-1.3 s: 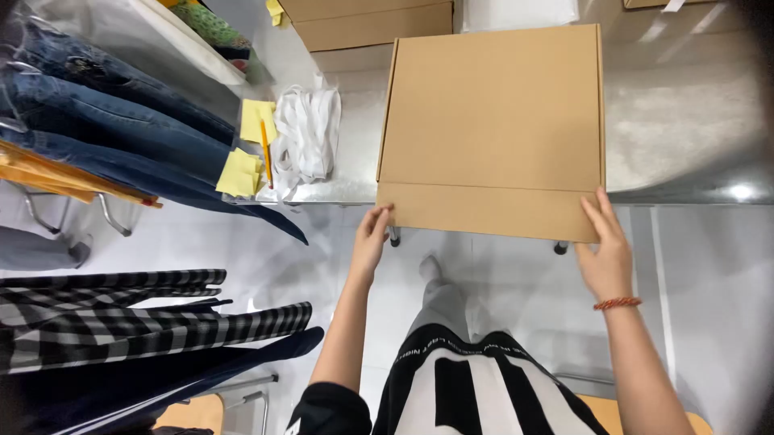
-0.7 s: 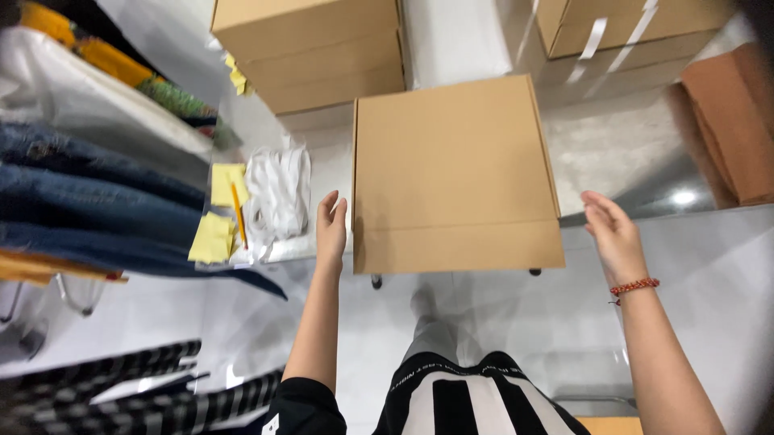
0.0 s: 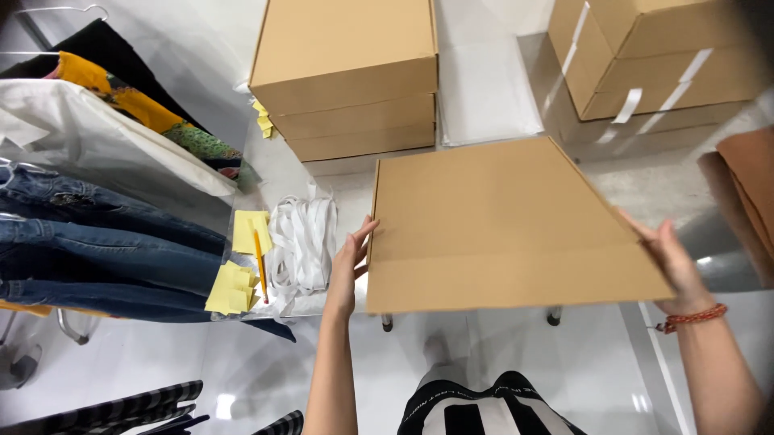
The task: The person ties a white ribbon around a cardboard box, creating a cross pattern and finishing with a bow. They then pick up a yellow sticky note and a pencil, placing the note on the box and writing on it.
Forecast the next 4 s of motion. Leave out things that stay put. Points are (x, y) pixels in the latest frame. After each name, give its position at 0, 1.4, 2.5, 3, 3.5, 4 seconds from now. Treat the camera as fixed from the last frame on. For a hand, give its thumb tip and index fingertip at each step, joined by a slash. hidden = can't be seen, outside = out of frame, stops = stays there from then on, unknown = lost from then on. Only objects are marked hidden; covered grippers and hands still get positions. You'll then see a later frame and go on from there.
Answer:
flat brown cardboard box: (490, 224) (458, 105) (472, 175) (522, 233) (525, 235) (518, 228)
left hand: (349, 233)/(377, 221) (312, 86)/(328, 72) (315, 184)/(318, 142) (446, 312)/(413, 282) (511, 336)/(499, 295) (462, 314)/(464, 293)
right hand: (663, 219)/(614, 213) (623, 64)/(605, 38) (617, 164)/(624, 118) (654, 280)/(641, 260) (557, 306)/(560, 268) (471, 301)/(473, 267)

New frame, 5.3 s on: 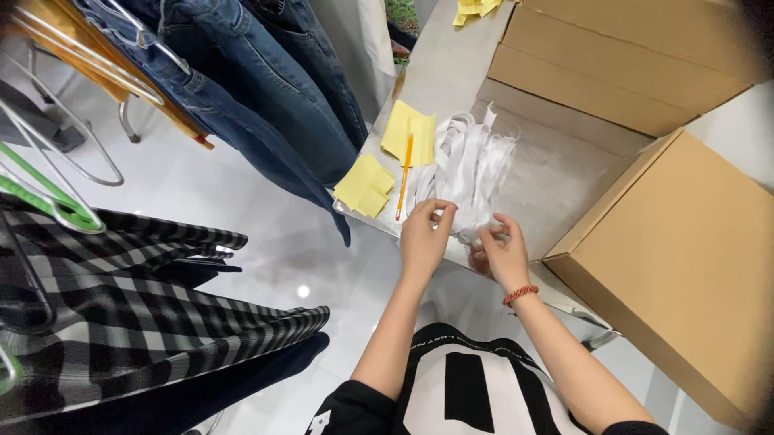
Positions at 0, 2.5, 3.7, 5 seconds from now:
long white ribbon: (472, 217) outside outside outside
left hand: (454, 207)/(455, 211) outside outside outside
right hand: (477, 231)/(493, 217) outside unknown

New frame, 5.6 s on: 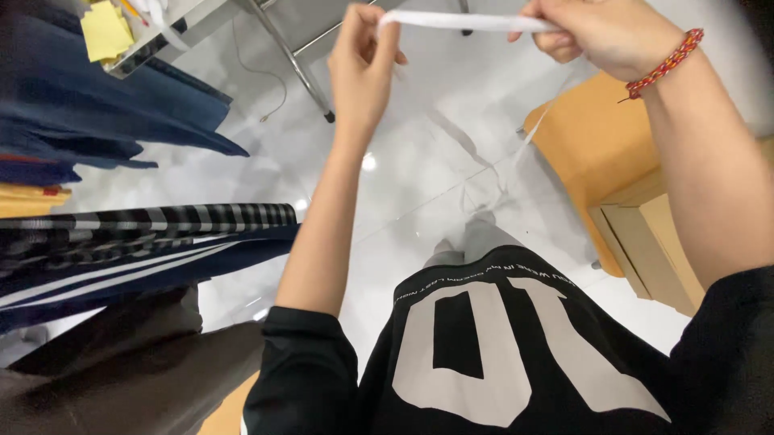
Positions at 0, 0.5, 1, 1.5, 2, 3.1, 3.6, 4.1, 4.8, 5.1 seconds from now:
long white ribbon: (460, 22) outside outside outside outside outside outside outside outside outside
left hand: (391, 22)/(391, 29) outside outside outside outside outside outside outside outside outside

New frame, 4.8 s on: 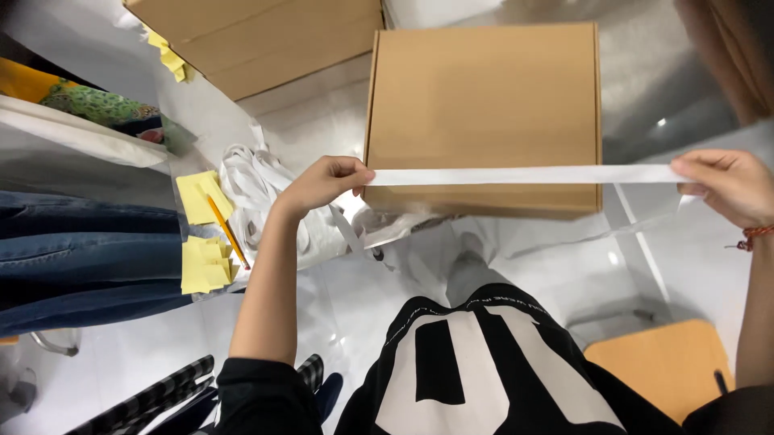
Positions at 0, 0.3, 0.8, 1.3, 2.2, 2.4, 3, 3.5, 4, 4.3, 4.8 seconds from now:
flat brown cardboard box: (484, 115) (484, 115) (484, 115) (484, 115) (517, 130) (522, 131) (532, 90) (499, 7) (502, 31) (488, 70) (455, 102)
long white ribbon: (520, 175) (495, 125) (521, 119) (522, 119) (520, 119) (524, 115) (512, 35) (614, 70) (609, 80) (595, 104) (581, 122)
left hand: (373, 175)/(360, 193) (367, 130)/(361, 138) (406, 133)/(398, 145) (397, 129)/(393, 140) (399, 135)/(405, 144) (393, 132)/(396, 143) (361, 127)/(358, 120) (359, 78)/(358, 84) (354, 122)/(356, 130) (341, 159)/(344, 176) (329, 178)/(343, 185)
right hand: (675, 165)/(666, 167) (621, 118)/(624, 127) (633, 104)/(627, 115) (645, 104)/(638, 112) (634, 111)/(633, 114) (631, 118)/(623, 115) (649, 56)/(643, 43) outside (632, 10)/(623, 12) (616, 50)/(610, 55) (606, 82)/(600, 96)

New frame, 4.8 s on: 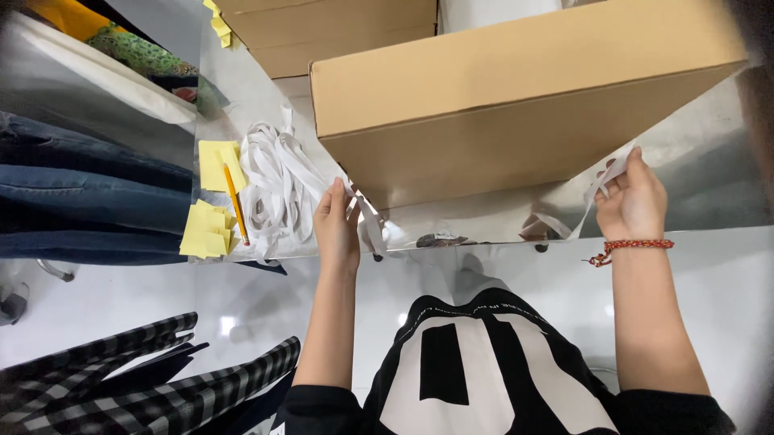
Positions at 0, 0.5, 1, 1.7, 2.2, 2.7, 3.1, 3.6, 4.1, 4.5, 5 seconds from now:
long white ribbon: (599, 184) (550, 234) (427, 222) (458, 212) (439, 200) (451, 235) (457, 235) (470, 225) (462, 250) (473, 248) (468, 258)
left hand: (338, 180)/(350, 190) (377, 222)/(381, 217) (480, 266)/(479, 267) (513, 242)/(506, 241) (498, 229)/(497, 222) (481, 237)/(490, 217) (482, 227)/(479, 206) (470, 223)/(480, 216) (482, 236)/(491, 232) (483, 227)/(487, 217) (481, 225)/(493, 223)
right hand: (635, 147)/(626, 159) (581, 185)/(577, 184) (536, 244)/(550, 231) (468, 269)/(468, 269) (461, 226)/(468, 222) (469, 278)/(454, 271) (490, 278)/(472, 282) (496, 270)/(491, 278) (498, 296)/(491, 311) (534, 309)/(520, 326) (538, 314)/(532, 344)

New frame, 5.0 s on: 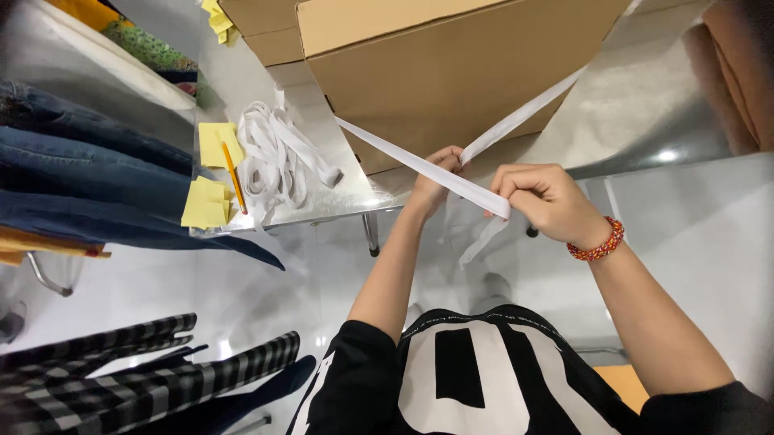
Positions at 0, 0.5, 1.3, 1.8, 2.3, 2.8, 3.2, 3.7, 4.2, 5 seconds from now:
long white ribbon: (450, 180) (467, 148) (504, 122) (488, 114) (484, 116) (448, 134) (455, 141) (473, 141) (476, 121) (492, 120)
left hand: (463, 165)/(473, 162) (415, 139)/(464, 156) (452, 153)/(457, 156) (433, 153)/(432, 151) (436, 147)/(435, 142) (444, 138)/(442, 134) (446, 154)/(445, 153) (481, 149)/(483, 160) unknown
right hand: (510, 198)/(506, 222) (534, 155)/(526, 170) (406, 133)/(405, 139) (404, 140)/(400, 146) (403, 127)/(400, 131) (467, 136)/(471, 139) (474, 141)/(477, 134) (472, 140)/(475, 142) (492, 125)/(513, 139) (492, 123)/(525, 135)

